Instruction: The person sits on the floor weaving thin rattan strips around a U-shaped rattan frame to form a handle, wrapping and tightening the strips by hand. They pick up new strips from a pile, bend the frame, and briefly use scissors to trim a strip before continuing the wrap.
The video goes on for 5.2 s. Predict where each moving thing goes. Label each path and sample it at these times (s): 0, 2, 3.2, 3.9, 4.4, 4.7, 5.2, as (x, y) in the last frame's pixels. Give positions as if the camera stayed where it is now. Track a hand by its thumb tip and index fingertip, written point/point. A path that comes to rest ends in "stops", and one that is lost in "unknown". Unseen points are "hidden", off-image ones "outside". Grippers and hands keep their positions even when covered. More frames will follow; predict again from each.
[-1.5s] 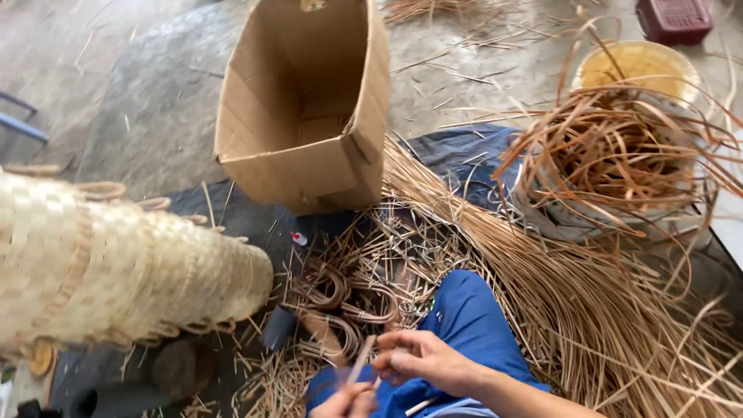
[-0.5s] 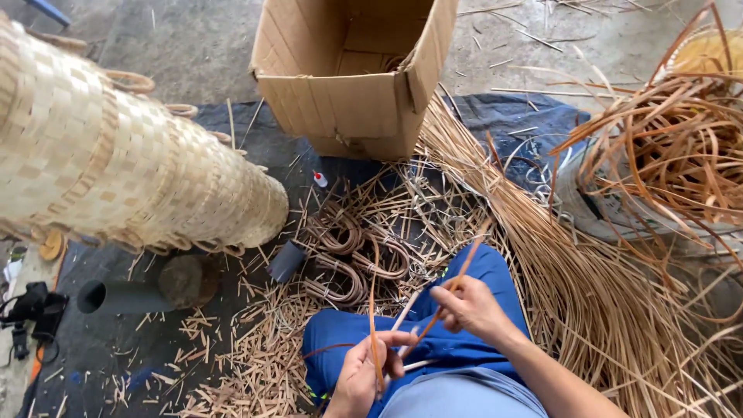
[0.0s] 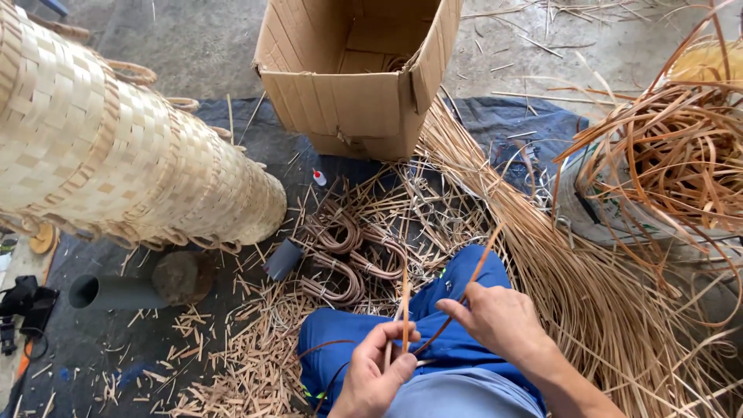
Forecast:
U-shaped rattan frame: (395, 329) (307, 303) (284, 342) (412, 314) (426, 344) (431, 350) (421, 350)
long orange-brown rattan strip: (455, 308) (406, 386) (480, 301) (429, 340) (434, 329) (430, 335) (457, 326)
left hand: (406, 349)/(411, 334) (331, 346)/(331, 329) (251, 309)/(256, 312) (409, 344)/(408, 341) (421, 351)/(425, 333) (425, 354)/(425, 349) (426, 353)/(425, 343)
right hand: (441, 304)/(475, 308) (538, 277)/(528, 266) unknown

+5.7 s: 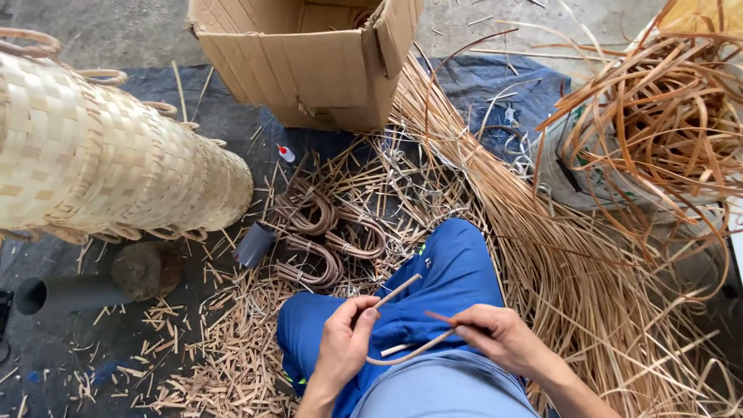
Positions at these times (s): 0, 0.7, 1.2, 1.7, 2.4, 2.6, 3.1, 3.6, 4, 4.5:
U-shaped rattan handle frame: hidden hidden hidden hidden (395, 325) (389, 331) (440, 335) (445, 341) stops
long orange-brown rattan strip: (443, 318) (477, 274) (442, 261) (417, 313) (456, 326) (443, 291) (440, 315) (447, 336) stops
bundle of U-shaped rattan frames: (358, 232) (356, 224) (354, 240) (349, 252) (353, 187) stops
left hand: (375, 310)/(379, 300) (388, 247)/(377, 236) (356, 267)/(354, 263) (353, 296)/(349, 284) (377, 330)/(356, 301) (365, 309)/(368, 290) (420, 338)/(421, 329) (431, 354)/(431, 332) (436, 351)/(436, 337) (436, 353)/(437, 342)
right hand: (460, 332)/(453, 325) (482, 286)/(477, 290) (444, 269)/(445, 270) (360, 264)/(356, 268) (422, 253)/(409, 258) (429, 263)/(414, 256) (458, 312)/(451, 308) (466, 338)/(460, 332) (468, 341)/(461, 337) (479, 347)/(461, 346)

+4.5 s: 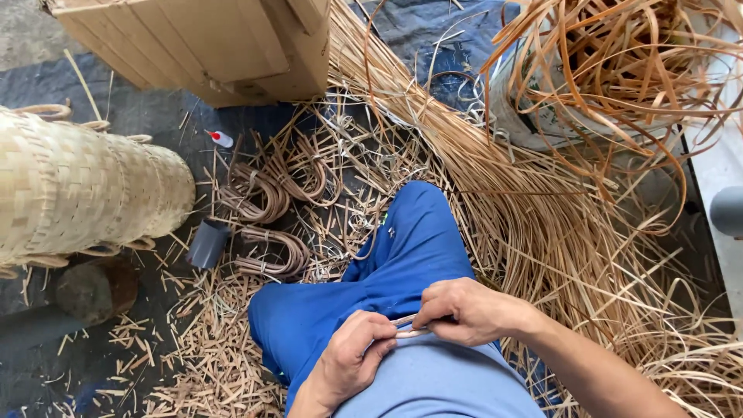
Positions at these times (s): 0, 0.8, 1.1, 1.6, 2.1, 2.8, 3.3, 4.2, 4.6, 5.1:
U-shaped rattan handle frame: (406, 327) (401, 304) (394, 282) (399, 272) (399, 272) (394, 294) (418, 295) (395, 264) (401, 266) (395, 291)
long orange-brown rattan strip: (405, 320) (428, 273) (425, 291) (422, 312) (436, 324) (452, 314) (462, 280) (398, 293) (426, 338) (447, 293)
left hand: (393, 344)/(391, 333) (379, 319)/(375, 312) (375, 305)/(371, 298) (382, 288)/(377, 284) (380, 286)/(378, 282) (393, 303)/(394, 301) (405, 310)/(407, 303) (380, 279)/(383, 276) (384, 278)/(387, 278) (395, 299)/(391, 294)
right hand: (437, 327)/(418, 330) (445, 267)/(448, 261) (442, 298)/(439, 293) (439, 328)/(440, 332) (435, 307)/(413, 295) (402, 294)/(400, 287) (395, 293)/(401, 295) (413, 315)/(411, 305) (402, 312)/(392, 299) (389, 280)/(396, 278)

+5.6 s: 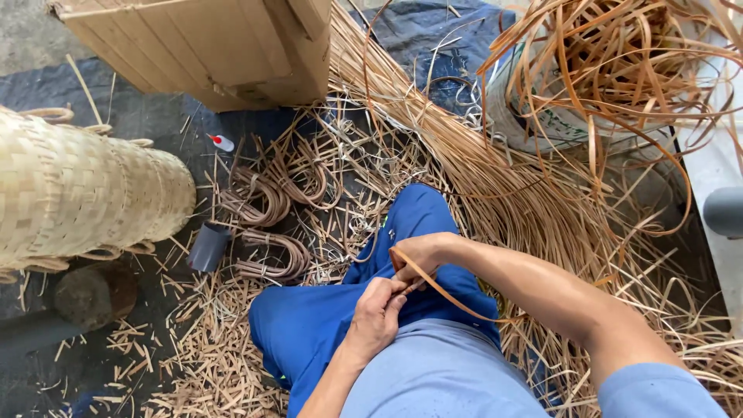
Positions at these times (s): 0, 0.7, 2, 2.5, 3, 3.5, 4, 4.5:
U-shaped rattan handle frame: (407, 287) (407, 265) (410, 277) (430, 260) (414, 301) (427, 297) (428, 287) (416, 300)
long orange-brown rattan strip: (441, 290) (421, 231) (433, 235) (426, 234) (441, 302) (459, 268) (457, 291) (444, 338)
left hand: (402, 296)/(403, 286) (393, 282)/(395, 278) (394, 283)/(396, 274) (397, 284)/(400, 279) (418, 306)/(416, 303) (411, 304)/(413, 291) (408, 298)/(410, 290) (416, 300)/(419, 297)
right hand: (398, 285)/(414, 287) (410, 306)/(397, 297) (411, 250)/(407, 247) (411, 299)/(397, 283) (413, 291)/(410, 283) (409, 282)/(422, 283) (511, 258)/(514, 253) (426, 312)/(410, 305)

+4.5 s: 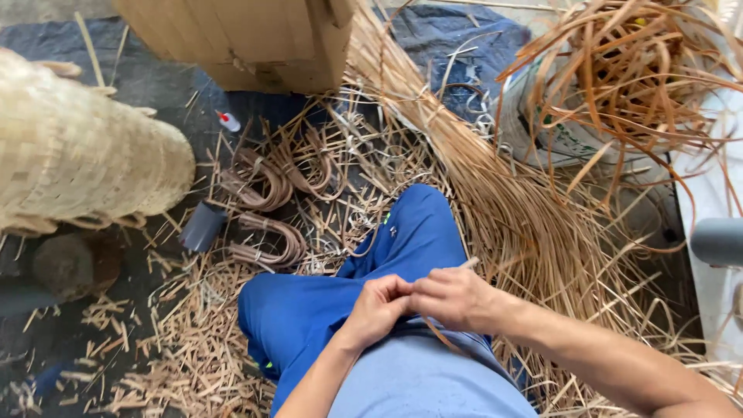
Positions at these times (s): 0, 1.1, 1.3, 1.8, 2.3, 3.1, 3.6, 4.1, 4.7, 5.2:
U-shaped rattan handle frame: (416, 296) (420, 304) (432, 282) (427, 297) (433, 284) (433, 307) (441, 304) (444, 292) (440, 302) (442, 296)
long orange-brown rattan strip: (441, 337) (455, 301) (455, 357) (474, 303) (450, 291) (467, 311) (485, 272) (441, 328) (468, 313) (491, 284)
left hand: (416, 297)/(419, 294) (410, 291)/(416, 283) (410, 290)/(413, 284) (418, 303)/(414, 295) (408, 293)/(414, 287) (428, 314)/(430, 311) (425, 308)/(430, 296) (428, 304)/(430, 297) (428, 307)/(428, 296) (422, 302)/(425, 296)
right hand: (426, 309)/(412, 300) (422, 283)/(423, 286) (426, 316)/(423, 306) (418, 273)/(422, 272) (490, 266)/(495, 276) (430, 295)/(430, 288) (459, 282)/(465, 288) (463, 326)/(450, 307) (426, 282)/(435, 292) (540, 272)/(564, 278)

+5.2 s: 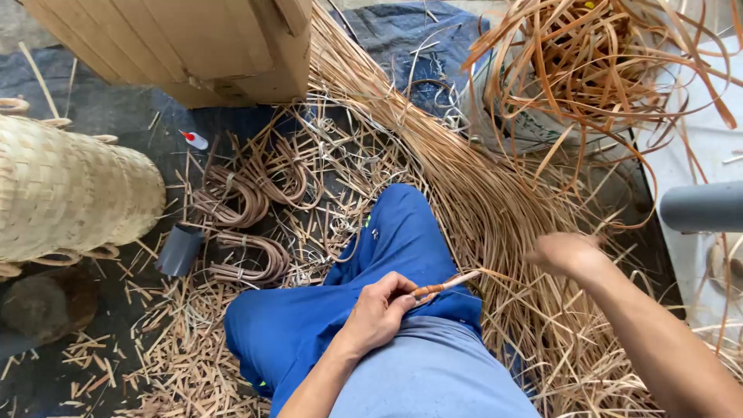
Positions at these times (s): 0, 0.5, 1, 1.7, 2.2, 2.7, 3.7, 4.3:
U-shaped rattan handle frame: (430, 290) (421, 295) (389, 306) (411, 325) (419, 316) (411, 307) (406, 304) (400, 300)
long orange-brown rattan strip: (478, 273) (442, 297) (439, 338) (424, 297) (416, 296) (409, 293) (406, 287) (438, 318)
left hand: (411, 298)/(413, 292) (402, 305)/(404, 300) (368, 322)/(367, 318) (406, 335)/(403, 329) (399, 325)/(404, 312) (397, 319)/(402, 305) (395, 315)/(400, 299) (381, 309)/(386, 301)
right hand: (526, 256)/(549, 259) (483, 281)/(474, 256) (476, 331)/(475, 332) (395, 307)/(400, 304) (430, 277)/(431, 289) (422, 313)/(416, 287) (407, 312)/(411, 302) (490, 310)/(505, 313)

